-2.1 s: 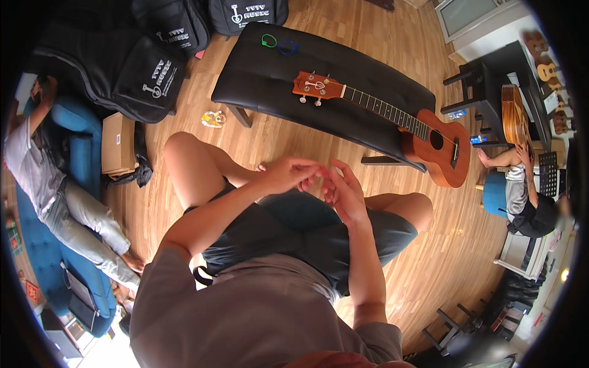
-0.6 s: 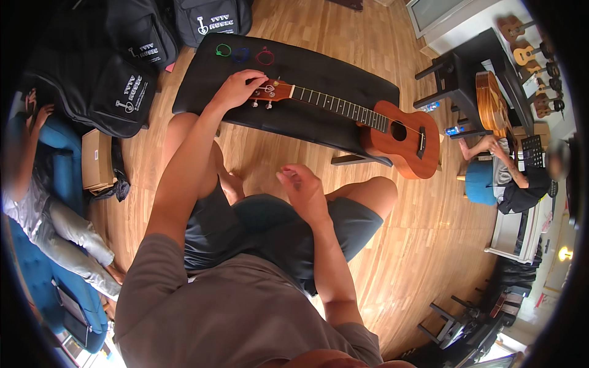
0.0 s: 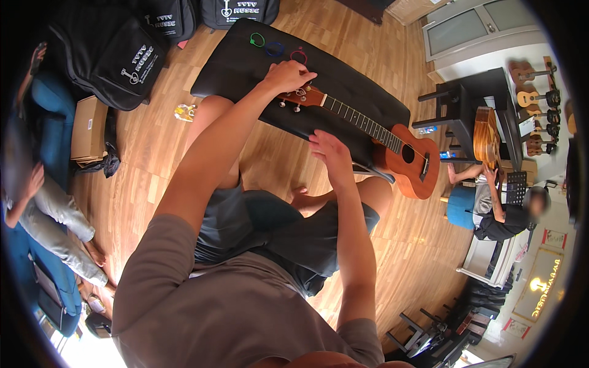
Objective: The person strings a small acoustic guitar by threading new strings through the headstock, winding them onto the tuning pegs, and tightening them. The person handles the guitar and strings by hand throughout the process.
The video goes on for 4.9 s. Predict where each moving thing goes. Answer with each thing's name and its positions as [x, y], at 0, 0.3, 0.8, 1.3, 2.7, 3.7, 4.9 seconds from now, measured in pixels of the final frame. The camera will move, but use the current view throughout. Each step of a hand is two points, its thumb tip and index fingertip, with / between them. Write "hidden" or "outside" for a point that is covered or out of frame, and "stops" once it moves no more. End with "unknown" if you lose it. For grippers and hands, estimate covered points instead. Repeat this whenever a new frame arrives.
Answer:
small brown wooden guitar (ukulele): [382, 136] [383, 140] [380, 139] [383, 149] stops
left hand: [315, 77]/[306, 78] [316, 93]/[305, 90] [309, 94]/[301, 92] [324, 112]/[327, 113] [307, 109]/[309, 110] [319, 111]/[318, 113] [318, 105]/[322, 114]
right hand: [321, 134]/[316, 133] [331, 107]/[314, 109] [333, 105]/[315, 103] [355, 133]/[343, 129] [325, 127]/[319, 121] [336, 134]/[332, 126] [338, 133]/[335, 130]

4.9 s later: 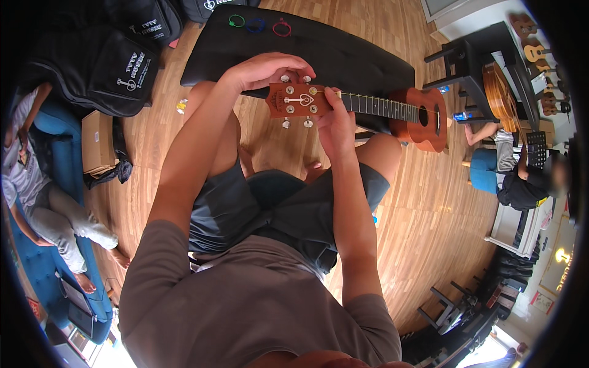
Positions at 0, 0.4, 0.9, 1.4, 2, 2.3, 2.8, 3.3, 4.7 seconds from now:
small brown wooden guitar (ukulele): [387, 109] [388, 111] [389, 108] [386, 109] [386, 110] [394, 110] [401, 111] [399, 110] [394, 110]
left hand: [303, 66]/[311, 75] [316, 73]/[325, 81] [319, 82]/[323, 82] [317, 78]/[320, 81] [317, 83]/[319, 80] [304, 73]/[308, 73] [294, 77]/[298, 75] [306, 83]/[309, 77] [307, 72]/[313, 70]
right hand: [331, 91]/[327, 89] [341, 95]/[342, 90] [331, 94]/[330, 90] [340, 94]/[339, 89] [330, 96]/[329, 90] [328, 93]/[327, 88] [334, 94]/[334, 91] [324, 93]/[320, 90] [329, 93]/[328, 91]

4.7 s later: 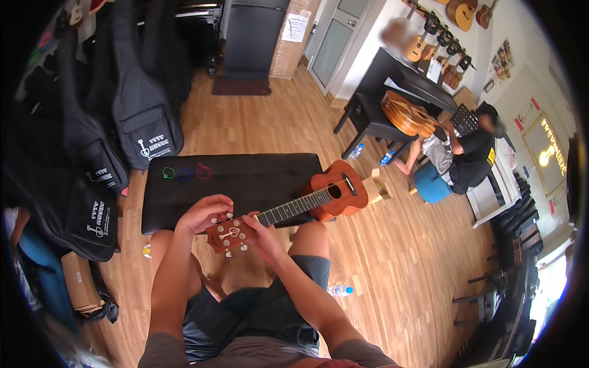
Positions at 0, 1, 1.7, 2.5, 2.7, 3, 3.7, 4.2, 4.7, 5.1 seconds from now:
small brown wooden guitar (ukulele): [299, 205] [310, 201] [308, 201] [308, 200] [308, 200] [307, 200] [307, 201] [301, 205] [303, 204] [306, 200]

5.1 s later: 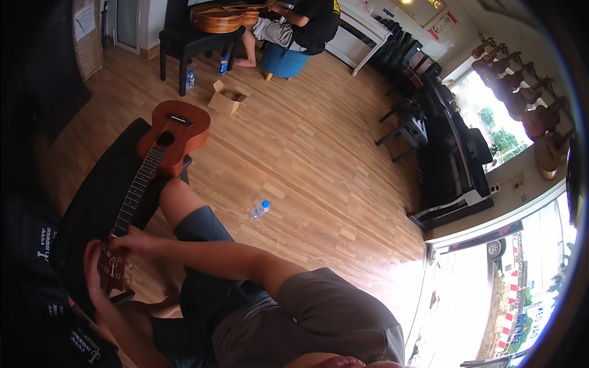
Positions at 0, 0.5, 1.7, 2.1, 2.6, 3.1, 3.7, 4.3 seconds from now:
small brown wooden guitar (ukulele): [147, 170] [146, 167] [139, 182] [139, 181] [137, 182] [136, 182] [145, 170] [144, 173]
left hand: [97, 247]/[99, 243] [100, 245]/[102, 241] [104, 251]/[103, 234] [106, 248]/[106, 240] [107, 247]/[107, 243] [111, 250]/[109, 246] [108, 252]/[107, 250] [103, 246]/[104, 244]

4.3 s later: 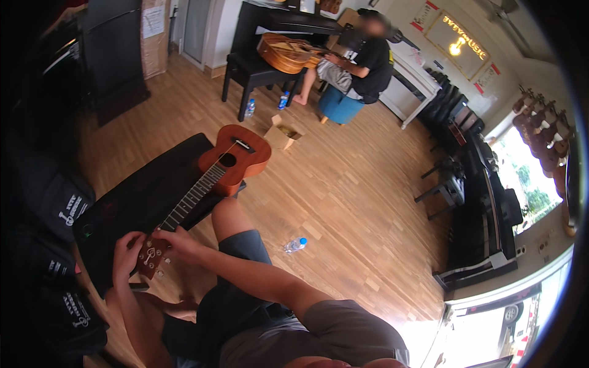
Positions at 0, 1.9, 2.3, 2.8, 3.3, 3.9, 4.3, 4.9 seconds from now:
left hand: [143, 237]/[144, 236] [140, 232]/[145, 231] [145, 231]/[148, 240] [140, 228]/[146, 242] [142, 234]/[144, 239] [142, 238]/[140, 245] stops

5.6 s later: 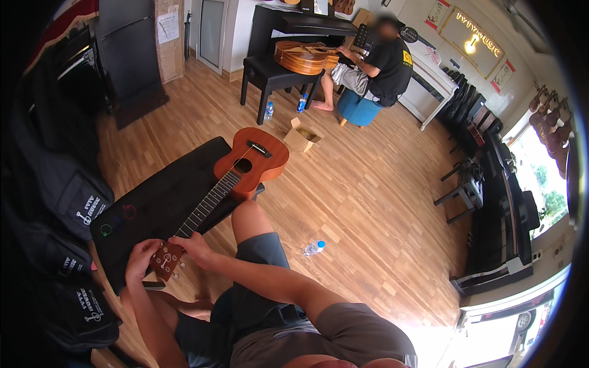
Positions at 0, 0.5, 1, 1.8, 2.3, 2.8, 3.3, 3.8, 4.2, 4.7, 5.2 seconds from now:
small brown wooden guitar (ukulele): [218, 190] [219, 191] [220, 192] [204, 207] [204, 209] [205, 206] [203, 212] [203, 211] [197, 216] [187, 222] [175, 227]
left hand: [157, 243]/[162, 243] [156, 243]/[162, 238] [159, 243]/[164, 243] [164, 237]/[169, 233] [166, 238]/[173, 235] [167, 240]/[168, 245] [165, 239]/[174, 232] [167, 239]/[167, 243] [159, 236]/[169, 233] [148, 246]/[154, 248] [130, 248]/[142, 249]
right hand: [170, 238]/[173, 240] [176, 236]/[174, 234] [179, 234]/[176, 234] [180, 235]/[178, 231] [185, 230]/[181, 226] [181, 233]/[179, 234] [190, 223]/[185, 220] [184, 229]/[181, 228] [184, 230]/[179, 230] [177, 263]/[177, 251] [166, 256]/[156, 236]

